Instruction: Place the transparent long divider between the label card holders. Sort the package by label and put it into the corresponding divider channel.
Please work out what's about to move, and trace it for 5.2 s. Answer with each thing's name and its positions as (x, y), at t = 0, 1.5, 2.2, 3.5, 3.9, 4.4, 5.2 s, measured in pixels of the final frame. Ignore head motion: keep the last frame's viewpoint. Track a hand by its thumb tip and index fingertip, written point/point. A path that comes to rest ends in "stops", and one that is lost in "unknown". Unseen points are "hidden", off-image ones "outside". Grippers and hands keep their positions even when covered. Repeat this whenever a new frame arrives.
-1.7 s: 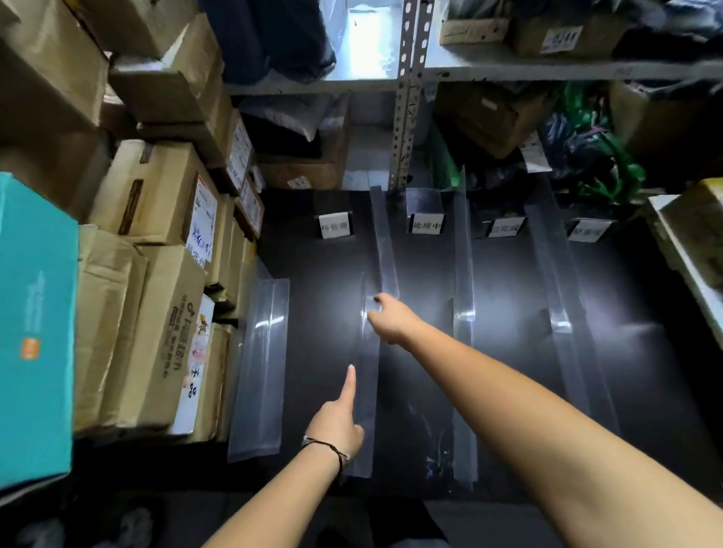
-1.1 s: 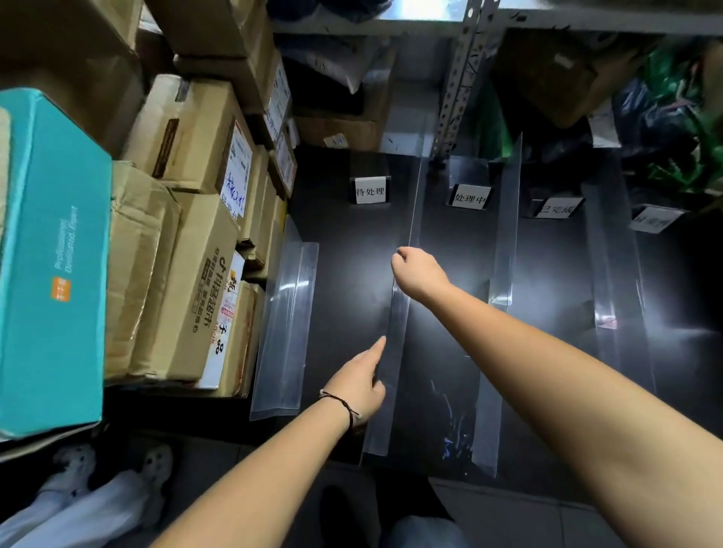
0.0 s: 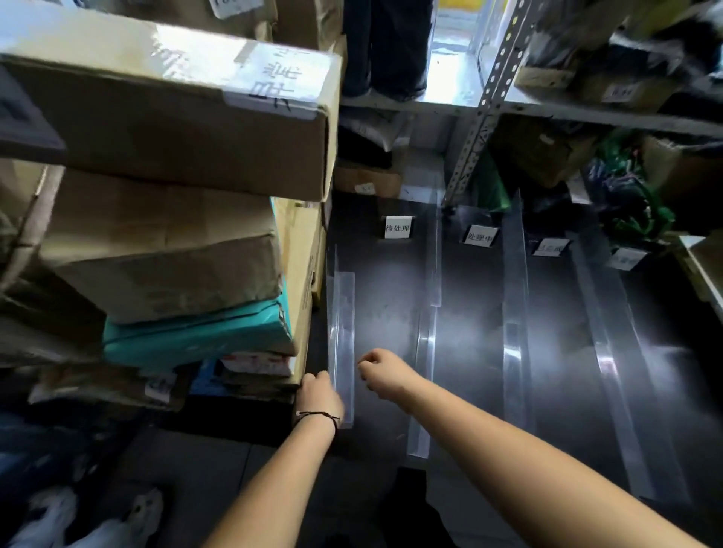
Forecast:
transparent long divider: (345, 348) (351, 314) (358, 238) (351, 278) (352, 268) (350, 239) (341, 263)
transparent long divider: (336, 356) (338, 366) (353, 306) (335, 371) (338, 362) (338, 351) (317, 433)
left hand: (329, 390)/(324, 384) (333, 388)/(331, 349) (338, 327)/(339, 294) (305, 393)/(314, 350) (313, 387)/(318, 344) (311, 383)/(317, 336) (384, 362)/(382, 345)
right hand: (360, 365)/(356, 370) (359, 320)/(357, 324) (362, 225)/(358, 223) (334, 314)/(345, 297) (343, 294)/(346, 288) (338, 257)/(343, 255) (394, 302)/(384, 292)

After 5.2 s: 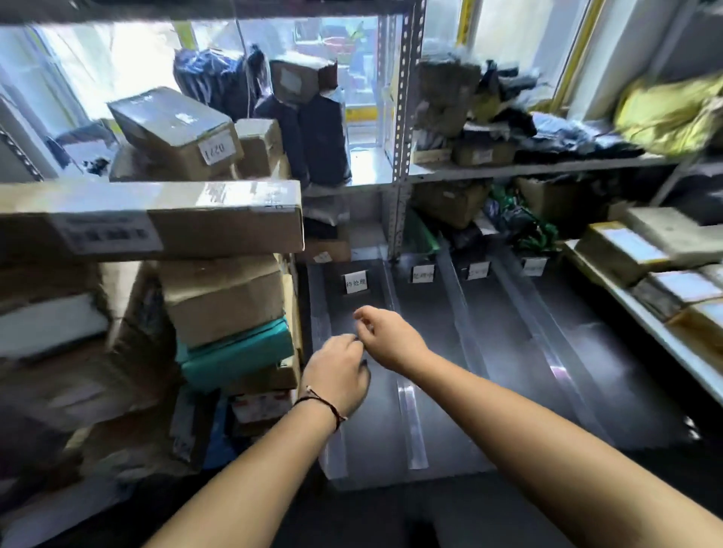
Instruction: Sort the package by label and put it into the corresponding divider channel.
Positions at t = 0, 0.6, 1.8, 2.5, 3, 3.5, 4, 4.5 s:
long narrow cardboard box: (141, 218) (141, 218) outside (511, 82) outside (674, 270) (644, 266) (599, 276)
left hand: (364, 363)/(361, 355) (336, 219)/(338, 213) outside (523, 159)/(504, 91) outside (711, 302)/(701, 277) (676, 275)/(648, 264) (620, 275)/(602, 272)
right hand: (361, 321)/(353, 317) (329, 159)/(314, 140) (91, 56)/outside (568, 240)/(518, 221) outside outside/(703, 329) (688, 294)/(678, 295) (631, 288)/(623, 289)

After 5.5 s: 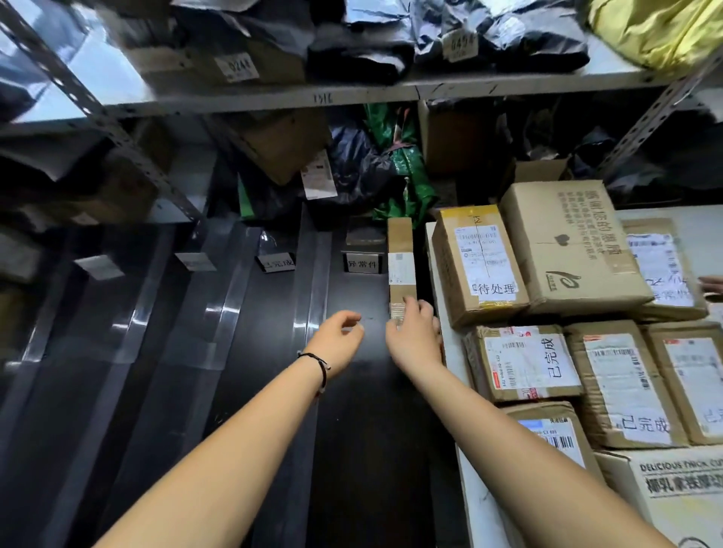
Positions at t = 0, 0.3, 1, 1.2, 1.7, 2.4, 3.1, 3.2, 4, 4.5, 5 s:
long narrow cardboard box: (401, 269) (404, 289) (404, 289) (404, 289) (404, 289) (404, 289) (404, 289) (404, 289) hidden hidden hidden
long taped parcel with handwritten label: outside outside outside outside outside hidden hidden hidden hidden outside (323, 466)
left hand: (361, 327)/(360, 318) (271, 343)/(266, 298) unknown
right hand: (393, 322)/(405, 301) (287, 343)/(294, 307) unknown

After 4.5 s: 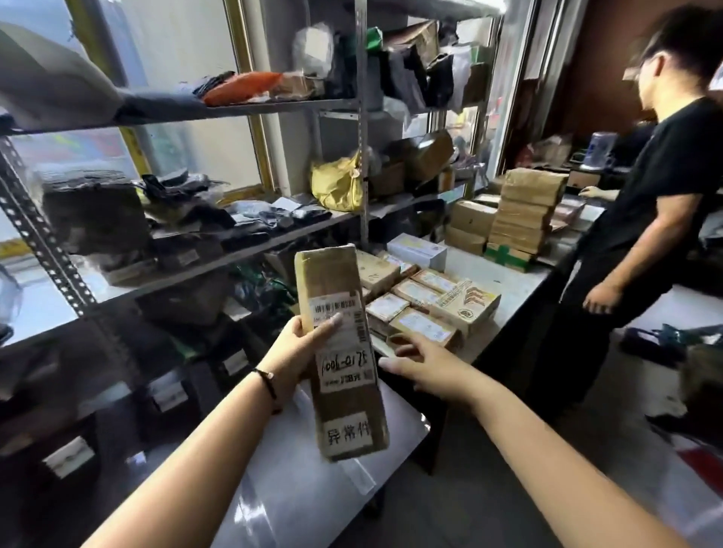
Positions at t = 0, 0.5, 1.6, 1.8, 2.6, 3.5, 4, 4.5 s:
long taped parcel with handwritten label: (341, 353) (343, 325) (319, 311) (318, 309) (313, 312) stops
left hand: (345, 320)/(342, 322) (346, 317)/(338, 328) (326, 319)/(321, 327) (326, 321)/(322, 325) (284, 336)/(272, 339) outside unknown
right hand: (376, 360)/(387, 338) (363, 333)/(365, 332) (342, 310)/(339, 314) (340, 310)/(335, 312) (285, 323)/(279, 325) outside outside unknown

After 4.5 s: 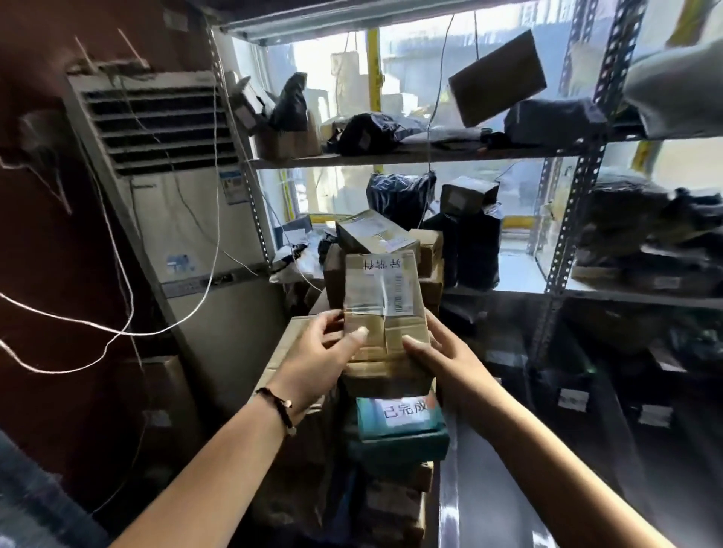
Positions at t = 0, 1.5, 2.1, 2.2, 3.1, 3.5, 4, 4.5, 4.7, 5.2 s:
small cardboard box with white label: (384, 316) (543, 463) outside outside outside outside outside outside stops
left hand: (362, 327)/(351, 312) (489, 474)/(511, 451) outside outside outside outside outside outside outside/(708, 423) (658, 517)/(582, 446)
right hand: (397, 343)/(404, 306) outside/(619, 504) outside outside outside outside outside outside outside (686, 510)/(637, 417)

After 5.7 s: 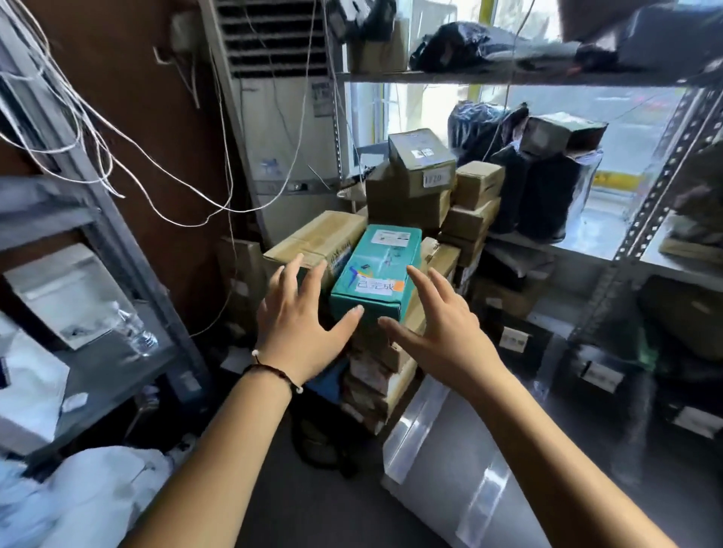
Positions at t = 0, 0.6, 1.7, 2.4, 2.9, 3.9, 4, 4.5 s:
teal box: (377, 271) (379, 263) (559, 470) outside outside (676, 447) (680, 445) outside
left hand: (361, 308)/(322, 265) (370, 276)/(358, 237) (449, 452)/(493, 437) outside (687, 484)/(680, 471) (616, 423)/(613, 421) (621, 423)/(618, 420) (636, 422)/(603, 387)
right hand: (382, 320)/(410, 264) (375, 264)/(389, 252) (563, 545)/(615, 534) outside outside (696, 498)/(695, 489) (701, 493)/(704, 489) (663, 429)/(678, 399)

